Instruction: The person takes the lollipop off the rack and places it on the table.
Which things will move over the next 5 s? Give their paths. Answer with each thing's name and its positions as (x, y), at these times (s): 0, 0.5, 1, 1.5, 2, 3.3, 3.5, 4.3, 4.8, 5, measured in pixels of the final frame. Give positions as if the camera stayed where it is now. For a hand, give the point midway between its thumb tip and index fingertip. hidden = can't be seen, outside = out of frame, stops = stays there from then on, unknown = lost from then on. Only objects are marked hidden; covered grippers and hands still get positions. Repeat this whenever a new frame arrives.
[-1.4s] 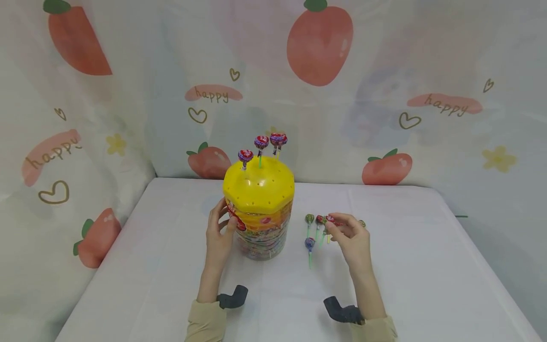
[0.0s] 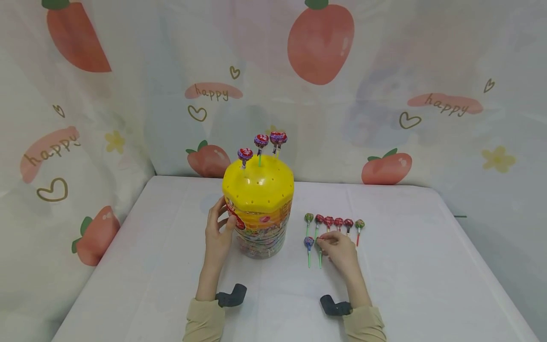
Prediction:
purple lollipop with yellow stick: (245, 157) (245, 157) (245, 157) (245, 157) (245, 157) (245, 157) (245, 157) (244, 155) (250, 151) (260, 151)
right hand: (329, 239) (328, 240) (333, 235) (332, 226) (329, 220) (272, 169) (264, 164) (252, 154) (260, 149) (270, 150)

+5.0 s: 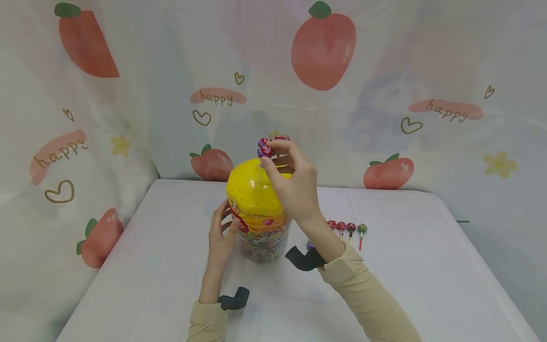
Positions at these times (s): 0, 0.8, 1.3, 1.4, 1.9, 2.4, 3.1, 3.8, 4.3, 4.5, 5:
purple lollipop with yellow stick: (264, 155) (303, 184) (321, 207) (322, 210) (324, 223) (330, 227) (335, 246) (332, 252) stops
right hand: (275, 153) (314, 181) (331, 204) (331, 207) (335, 220) (340, 223) (345, 239) (342, 246) (341, 247) (342, 247) (349, 240)

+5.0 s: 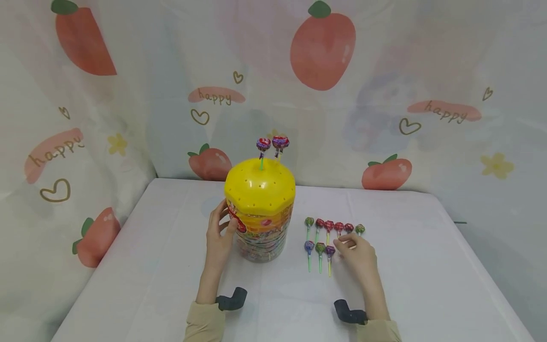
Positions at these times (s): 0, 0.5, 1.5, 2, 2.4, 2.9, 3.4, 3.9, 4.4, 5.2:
purple lollipop with green stick: (262, 147) (262, 147) (262, 147) (262, 147) (262, 147) (261, 147) (264, 143) (280, 146) (306, 160) (337, 203)
right hand: (347, 240) (345, 225) (315, 169) (290, 153) (277, 148) (271, 145) (273, 141) (291, 143) (315, 158) (348, 200)

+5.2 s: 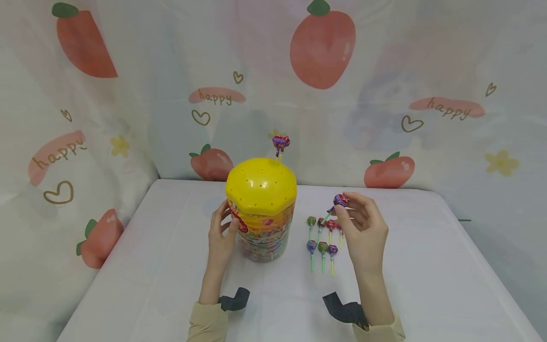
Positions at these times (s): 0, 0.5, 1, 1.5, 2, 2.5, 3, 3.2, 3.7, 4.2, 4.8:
purple lollipop with green stick: (339, 202) (343, 216) (348, 222) (351, 227) (349, 240) (344, 250) stops
right hand: (350, 199) (352, 212) (357, 217) (360, 222) (358, 234) (353, 244) (353, 247) (353, 247) (357, 246) (360, 229) (342, 216)

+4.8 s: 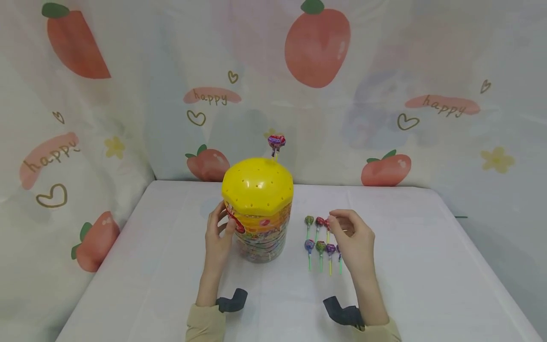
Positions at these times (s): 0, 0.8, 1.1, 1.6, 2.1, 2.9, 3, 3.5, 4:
purple lollipop with yellow stick: (274, 144) (274, 144) (274, 144) (274, 144) (274, 143) (286, 138) (290, 140) (309, 152) (319, 171)
right hand: (339, 215) (318, 175) (307, 159) (285, 144) (283, 141) (295, 137) (298, 139) (318, 150) (329, 168)

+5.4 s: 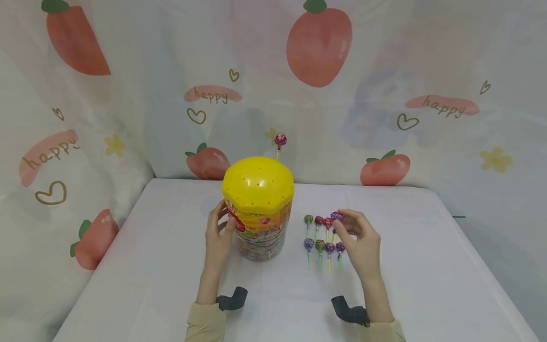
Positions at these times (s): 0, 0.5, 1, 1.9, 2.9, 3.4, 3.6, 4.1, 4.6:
purple lollipop with yellow stick: (336, 219) (351, 231) (355, 243) (351, 251) (352, 252) (352, 252) (352, 252) hidden hidden
right hand: (346, 216) (360, 225) (363, 238) (360, 246) (365, 234) (347, 211) (339, 194) (318, 162) (298, 146)

